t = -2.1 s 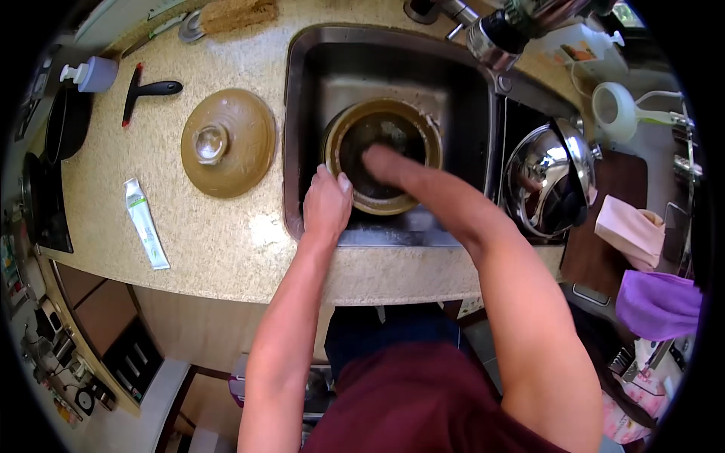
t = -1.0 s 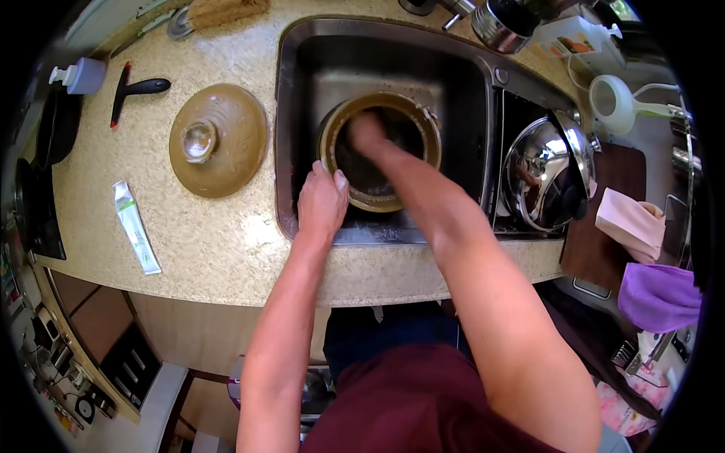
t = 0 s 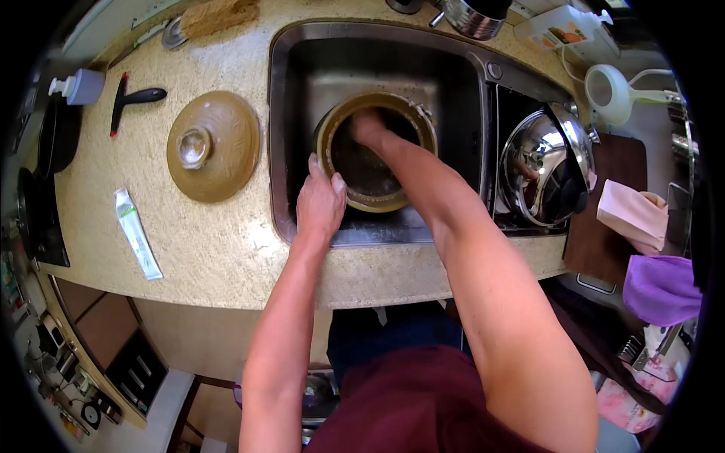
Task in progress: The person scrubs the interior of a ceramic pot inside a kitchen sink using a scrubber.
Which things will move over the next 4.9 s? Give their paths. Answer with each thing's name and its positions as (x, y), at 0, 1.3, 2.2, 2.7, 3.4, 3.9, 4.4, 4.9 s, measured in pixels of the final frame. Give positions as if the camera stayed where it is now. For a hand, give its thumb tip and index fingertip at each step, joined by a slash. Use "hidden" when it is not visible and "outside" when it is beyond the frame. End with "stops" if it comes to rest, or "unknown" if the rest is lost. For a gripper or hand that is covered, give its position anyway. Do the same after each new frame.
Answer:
small gray scrubber: hidden (332, 163) (327, 138) (324, 125) (331, 144) (311, 129) (366, 108) (415, 94)
left hand: (336, 176)/(319, 170) (325, 159)/(330, 161) (334, 175)/(304, 150) (334, 178)/(303, 152) (348, 186)/(315, 151) (343, 180)/(309, 149) (334, 181)/(307, 154) (339, 178)/(313, 149)
right hand: (343, 127)/(342, 125) (338, 162)/(343, 168) (362, 111)/(364, 109) (342, 120)/(340, 119) (336, 135)/(333, 136) (331, 120)/(321, 114) (415, 126)/(431, 125) (406, 117)/(425, 109)

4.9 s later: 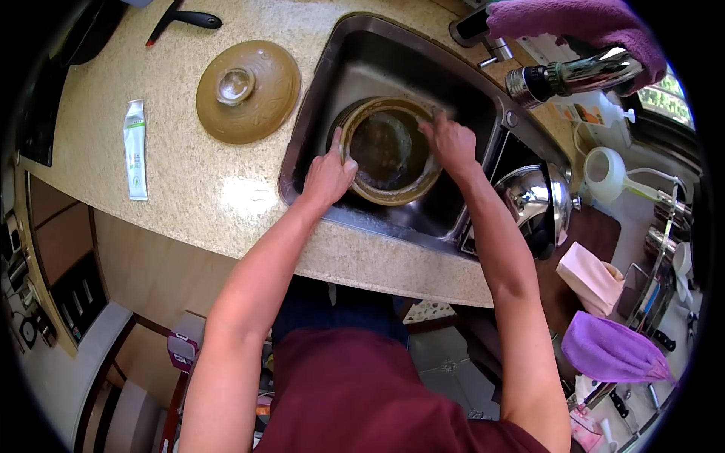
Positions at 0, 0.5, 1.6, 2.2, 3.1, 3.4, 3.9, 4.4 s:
small gray scrubber: (438, 113) hidden (439, 140) (446, 127) (444, 128) (441, 124) (440, 121) hidden
left hand: (349, 160)/(334, 128) (353, 163)/(338, 130) (357, 160)/(348, 152) (358, 160)/(349, 148) (363, 161)/(354, 149) (362, 161)/(353, 149) (363, 162)/(355, 150) (363, 164)/(352, 162)
right hand: (424, 130)/(442, 129) (418, 119)/(430, 120) (435, 148)/(444, 157) (455, 124)/(450, 122) (450, 118)/(436, 121) (440, 118)/(431, 120) (446, 123)/(436, 119) (445, 147)/(442, 138)

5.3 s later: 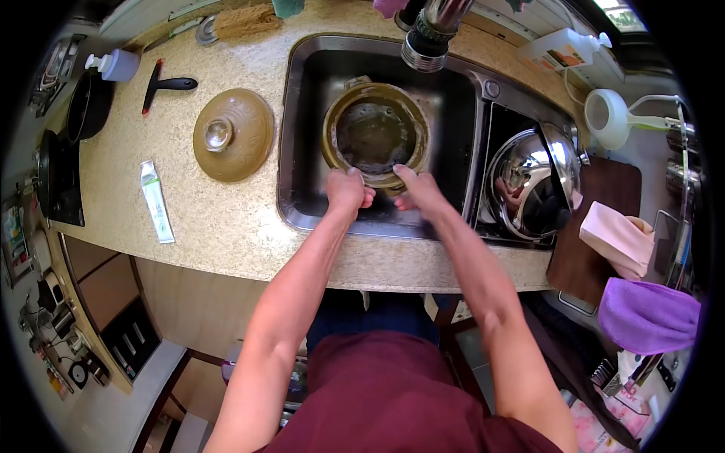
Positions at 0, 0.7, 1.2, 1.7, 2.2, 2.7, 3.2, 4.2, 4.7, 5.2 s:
brown ceramic pot: (376, 135) (379, 130) (375, 138) (368, 143) (371, 142) (372, 141) (369, 143) (373, 142) (378, 138) (390, 144)
small gray scrubber: hidden hidden hidden hidden (396, 179) (404, 171) (399, 104) (393, 191) (394, 186) hidden
left hand: (356, 167)/(360, 180) (386, 177)/(385, 175) (371, 184)/(367, 184) (364, 184)/(364, 182) (359, 182)/(358, 182) (360, 184)/(359, 182) (361, 183)/(362, 183) (365, 183)/(364, 182) (369, 178)/(368, 178) (349, 150)/(330, 137)
right hand: (399, 164)/(397, 183) (435, 144)/(427, 151) (395, 173)/(398, 166) (398, 150)/(398, 148) (408, 186)/(397, 177) (406, 178)/(400, 178) (414, 115)/(409, 115) (397, 193)/(407, 182) (408, 183)/(409, 175) (409, 189)/(407, 185)

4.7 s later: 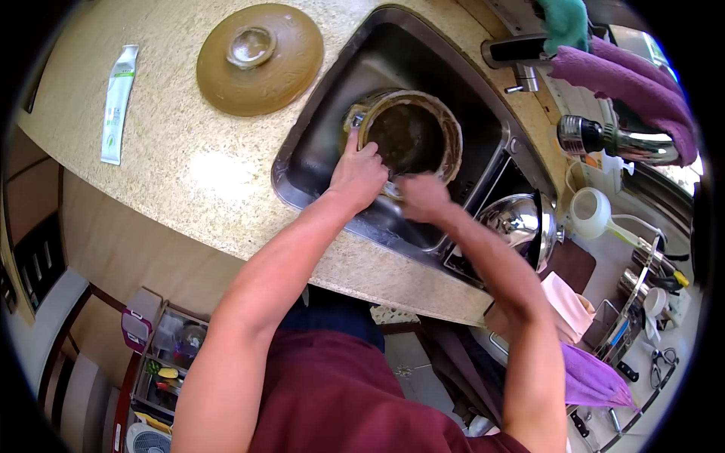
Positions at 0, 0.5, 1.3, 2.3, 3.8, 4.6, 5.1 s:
left hand: (377, 174)/(375, 173) (371, 136)/(354, 113) (378, 155)/(373, 140) (377, 159)/(358, 148) stops
right hand: (409, 194)/(410, 186) (405, 200)/(404, 195) (376, 163)/(372, 157) (385, 130)/(385, 126) (392, 175)/(391, 174) (377, 141)/(375, 138) (382, 139)/(384, 138)

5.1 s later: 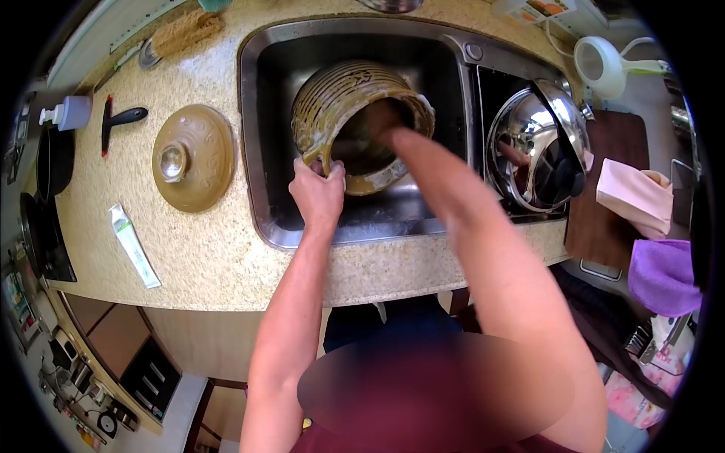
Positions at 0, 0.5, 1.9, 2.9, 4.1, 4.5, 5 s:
left hand: (339, 163)/(318, 166) (339, 163)/(318, 166) (337, 161)/(315, 163) (339, 157)/(315, 160) (340, 141)/(322, 106) (338, 159)/(315, 140) (338, 155)/(317, 147)
right hand: (359, 135)/(362, 131) (358, 124)/(357, 121) (362, 162)/(362, 154) (344, 142)/(348, 135) (351, 144)/(349, 129) (325, 152)/(324, 145) (363, 125)/(364, 127)

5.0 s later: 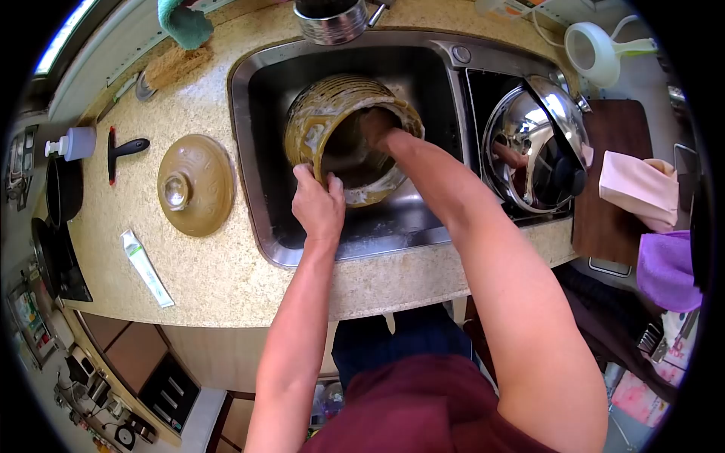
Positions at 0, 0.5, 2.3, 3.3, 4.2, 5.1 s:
left hand: (333, 174)/(311, 168) (330, 173)/(313, 171) (330, 177)/(318, 173) (332, 177)/(318, 173) (328, 180)/(316, 176) (325, 156)/(310, 147)
right hand: (361, 139)/(362, 140) (347, 167)/(347, 164) (363, 157)/(361, 151) (374, 171)/(375, 166) (346, 168)/(343, 157) (321, 175)/(319, 170)

